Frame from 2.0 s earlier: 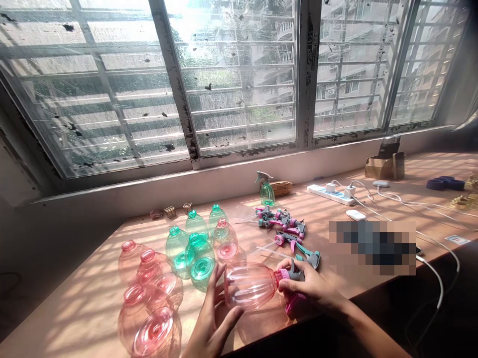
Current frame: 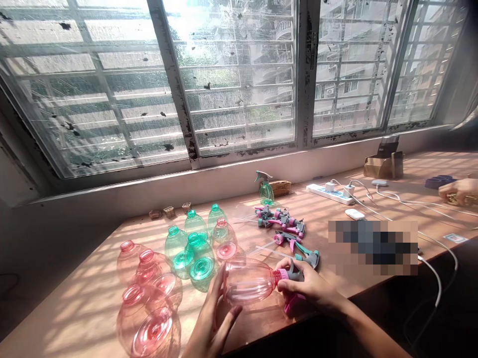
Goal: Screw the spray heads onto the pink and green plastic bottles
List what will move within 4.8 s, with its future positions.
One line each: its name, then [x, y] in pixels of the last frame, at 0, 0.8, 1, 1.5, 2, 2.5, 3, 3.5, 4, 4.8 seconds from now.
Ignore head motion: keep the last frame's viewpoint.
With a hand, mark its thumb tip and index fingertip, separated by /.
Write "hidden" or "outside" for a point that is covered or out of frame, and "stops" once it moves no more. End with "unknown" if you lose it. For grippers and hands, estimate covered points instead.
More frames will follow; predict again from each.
left hand: [233, 303]/[224, 267] [232, 304]/[222, 268] [236, 305]/[226, 268] [241, 312]/[223, 268] [239, 311]/[223, 266] [237, 309]/[223, 267] [236, 313]/[223, 269] [239, 315]/[224, 267] [238, 314]/[223, 268] [242, 316]/[225, 268]

